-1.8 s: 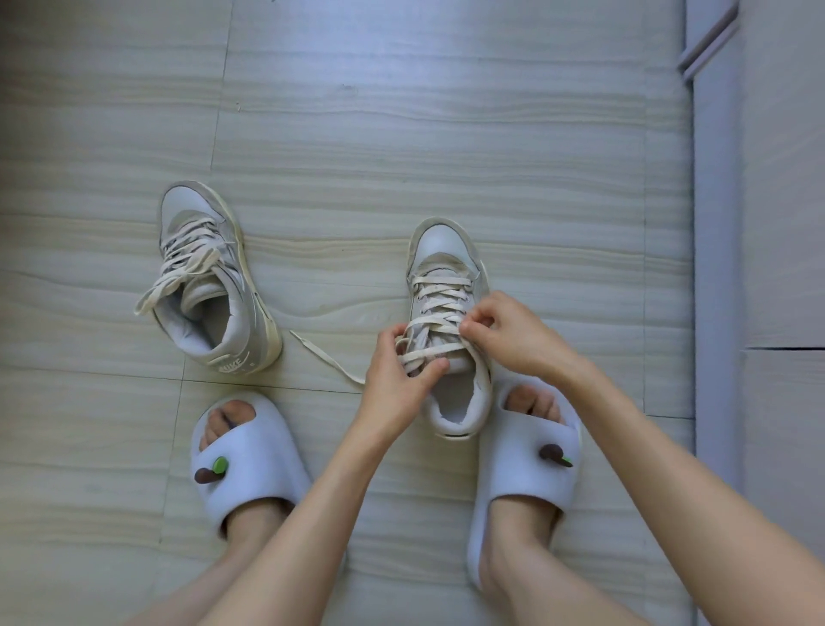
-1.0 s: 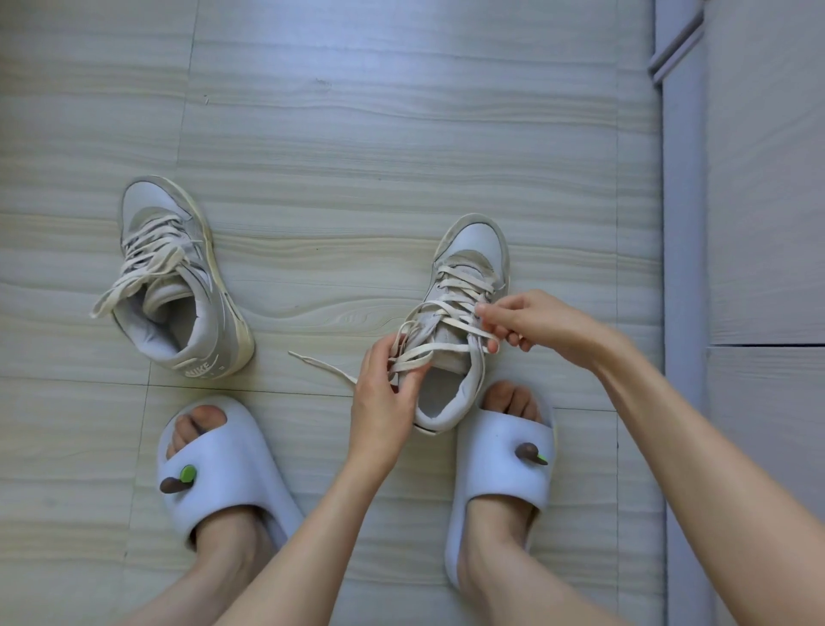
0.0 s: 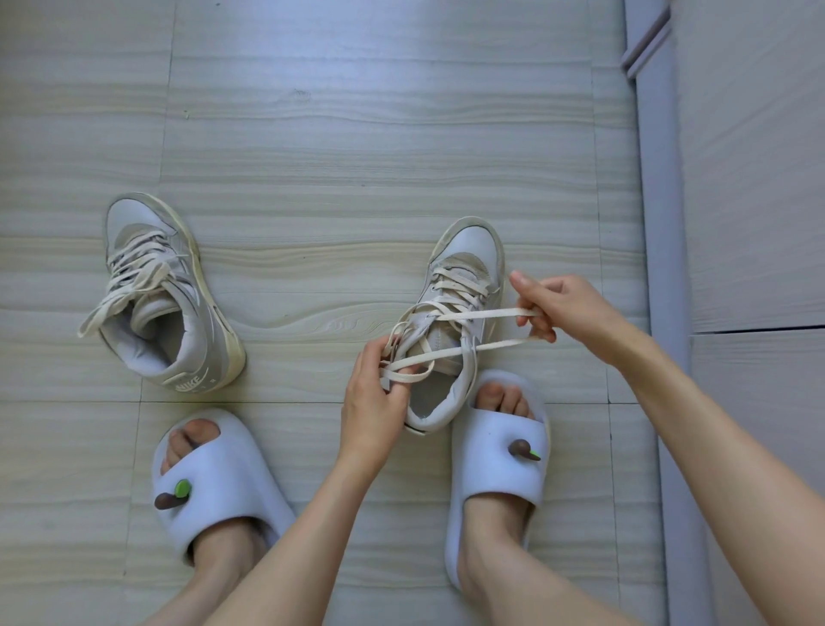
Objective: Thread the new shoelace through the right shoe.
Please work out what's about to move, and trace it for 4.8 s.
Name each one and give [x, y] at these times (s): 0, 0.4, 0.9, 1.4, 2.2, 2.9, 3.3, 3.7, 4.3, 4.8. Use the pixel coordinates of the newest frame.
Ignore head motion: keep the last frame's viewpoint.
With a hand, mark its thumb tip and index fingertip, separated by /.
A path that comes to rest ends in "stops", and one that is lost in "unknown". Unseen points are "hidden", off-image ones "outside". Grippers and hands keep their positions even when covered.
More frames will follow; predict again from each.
white and grey sneaker: [449, 327] [448, 326] [450, 323] [447, 325] [421, 348] stops
flat white shoelace: [449, 319] [452, 314] [447, 311] [447, 312] [409, 332] [392, 330] [394, 331] [398, 332] [398, 343] [415, 344]
left hand: [409, 367]/[402, 337] [417, 372]/[405, 333] [369, 281]/[381, 303] [417, 292]/[433, 279] [348, 299]/[359, 294] [336, 295]/[345, 278] [338, 315]/[343, 291] [324, 296]/[341, 278] [341, 332]/[349, 355] [411, 341]/[396, 344]
right hand: [506, 271]/[518, 317] [517, 266]/[514, 305] [480, 291]/[479, 326] [483, 303]/[475, 324] [444, 324]/[441, 321] [393, 359]/[398, 350] [394, 362]/[403, 359] [390, 358]/[401, 357] [406, 361]/[411, 365] [428, 341]/[436, 338]

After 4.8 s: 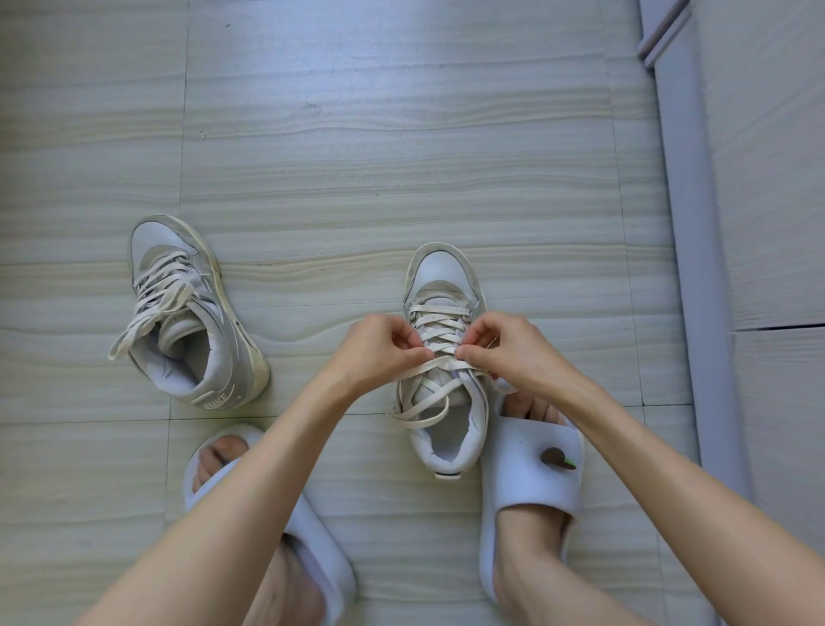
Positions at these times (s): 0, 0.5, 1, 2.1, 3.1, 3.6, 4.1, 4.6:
white and grey sneaker: [445, 360] [439, 370] [441, 365] [448, 352] [443, 378] [438, 378] [432, 373] [432, 367]
flat white shoelace: [438, 354] [442, 364] [429, 355] [441, 337] [439, 369] [432, 373] [427, 367] [431, 354]
left hand: [434, 350]/[419, 354] [443, 335]/[440, 337] [418, 329]/[427, 310] [409, 307]/[409, 286] [426, 353]/[420, 362] [429, 330]/[427, 329] [427, 319]/[425, 315] [405, 298]/[417, 285]
right hand: [451, 350]/[460, 347] [448, 353]/[456, 368] [438, 350]/[447, 353] [462, 311]/[493, 335] [454, 359]/[459, 361] [457, 359]/[458, 359] [436, 324]/[452, 362] [459, 298]/[474, 336]

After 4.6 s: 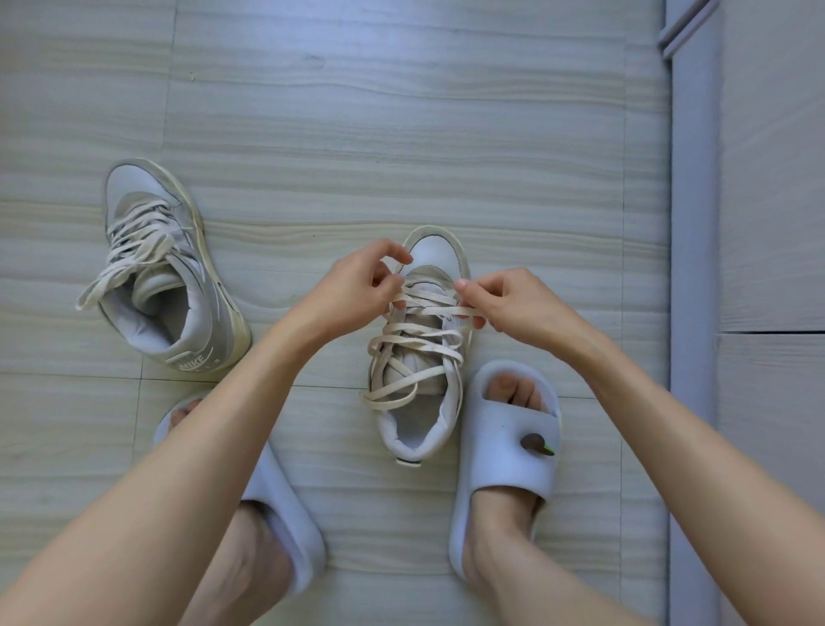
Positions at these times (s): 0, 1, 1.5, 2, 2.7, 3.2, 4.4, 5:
white and grey sneaker: [421, 345] [422, 349] [426, 347] [424, 362] stops
flat white shoelace: [421, 332] [424, 337] [426, 340] [421, 353] stops
left hand: [401, 272]/[414, 259] [404, 290]/[404, 291] [423, 288]/[418, 288] [408, 301]/[417, 305] [411, 304]/[411, 301] [410, 307]/[404, 300] [406, 296]/[400, 312] [402, 293]/[392, 296]
right hand: [455, 276]/[467, 317] [436, 315]/[434, 315] [444, 310]/[450, 317] [424, 307]/[440, 319] [433, 289]/[450, 328] [440, 310]/[438, 305] [439, 308]/[442, 315] [438, 318]/[450, 317]

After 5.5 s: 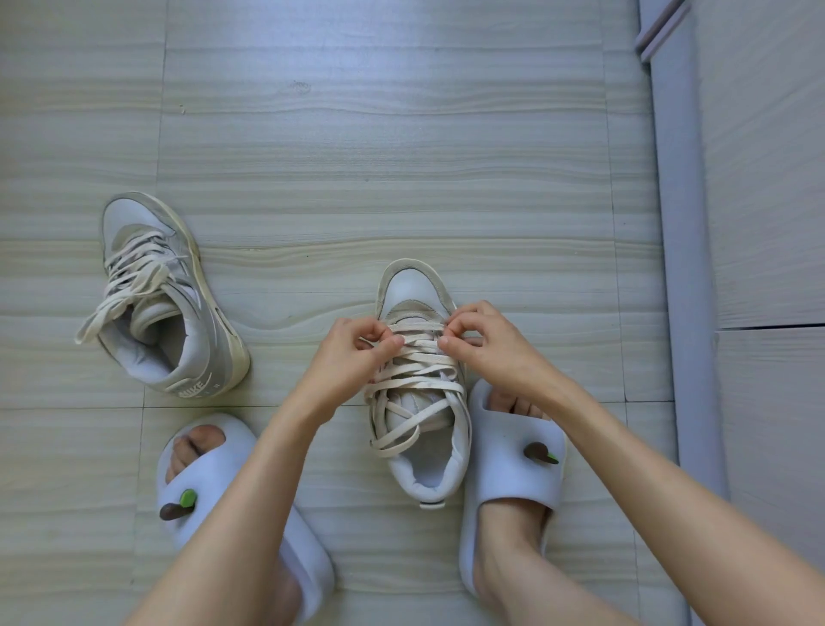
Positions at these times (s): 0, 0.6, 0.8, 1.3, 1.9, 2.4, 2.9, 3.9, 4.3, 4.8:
left hand: [402, 335]/[394, 348] [386, 340]/[377, 337] [395, 338]/[376, 334] [377, 345]/[381, 339] [380, 341]/[376, 331] [399, 338]/[383, 329] [404, 335]/[396, 349] [409, 355]/[399, 366] [398, 355]/[388, 365] [386, 351]/[387, 355]
right hand: [433, 341]/[441, 346] [439, 336]/[446, 342] [429, 349]/[419, 350] [439, 350]/[446, 361] [437, 351]/[435, 352] [438, 327]/[434, 328] [427, 346]/[443, 356] [434, 356]/[447, 364] [448, 362]/[460, 373] [453, 352]/[457, 362]

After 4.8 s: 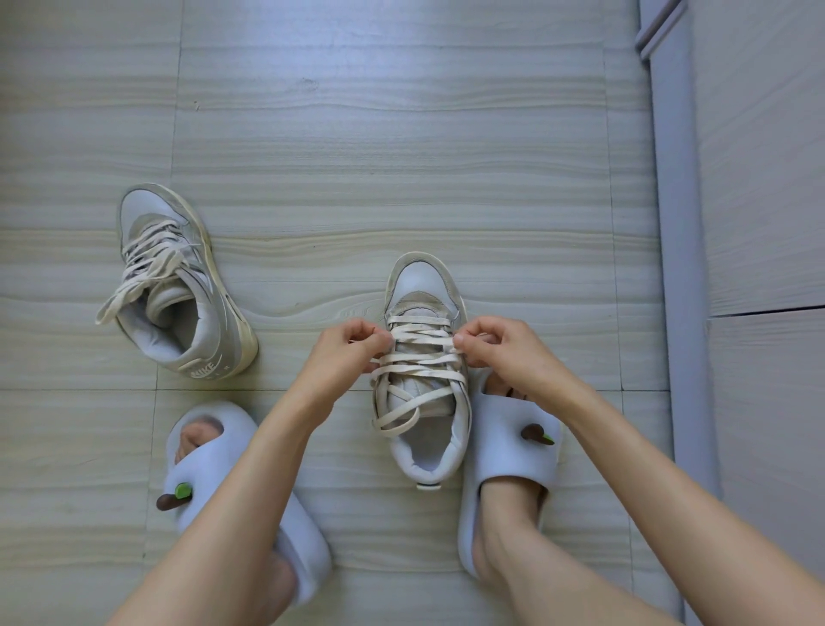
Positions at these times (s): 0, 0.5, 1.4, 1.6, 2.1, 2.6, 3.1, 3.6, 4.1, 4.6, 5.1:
left hand: [389, 335]/[390, 339] [415, 351]/[402, 347] [375, 347]/[372, 370] [393, 345]/[389, 367] [396, 353]/[382, 344] [408, 364]/[399, 358] [397, 366]/[392, 383] [391, 374]/[386, 397] [383, 373]/[383, 396] [393, 373]/[383, 393] [383, 377]/[381, 396]
right hand: [453, 337]/[457, 346] [430, 359]/[436, 354] [450, 359]/[464, 374] [441, 358]/[456, 367] [432, 374]/[433, 371] [434, 371]/[437, 370] [447, 372]/[458, 377] [434, 387]/[454, 382] [461, 385]/[479, 392] [429, 384]/[453, 383] [450, 372]/[435, 361]

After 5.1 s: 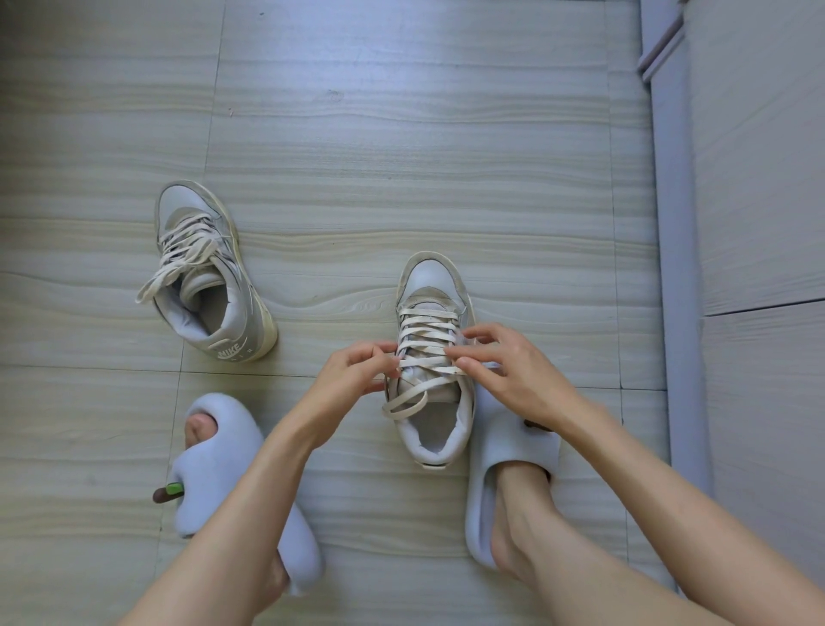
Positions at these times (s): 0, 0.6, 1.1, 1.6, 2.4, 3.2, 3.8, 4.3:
white and grey sneaker: [432, 360] [432, 360] [431, 360] [433, 364] [384, 425] [370, 415] [386, 451] [386, 443]
flat white shoelace: [427, 348] [428, 348] [420, 349] [422, 351] [387, 382] [380, 356] [385, 377] [369, 369]
left hand: [395, 362]/[393, 378] [400, 352]/[403, 370] [423, 419]/[392, 386] [429, 375]/[421, 405] [371, 306]/[356, 366] [345, 298]/[349, 349] [366, 282]/[391, 333] [326, 280]/[349, 312]
right hand: [458, 360]/[444, 350] [464, 365]/[474, 373] [435, 392]/[439, 333] [434, 405]/[443, 327] [442, 359]/[447, 314] [417, 350]/[394, 366] [377, 400]/[383, 412] [365, 383]/[378, 426]

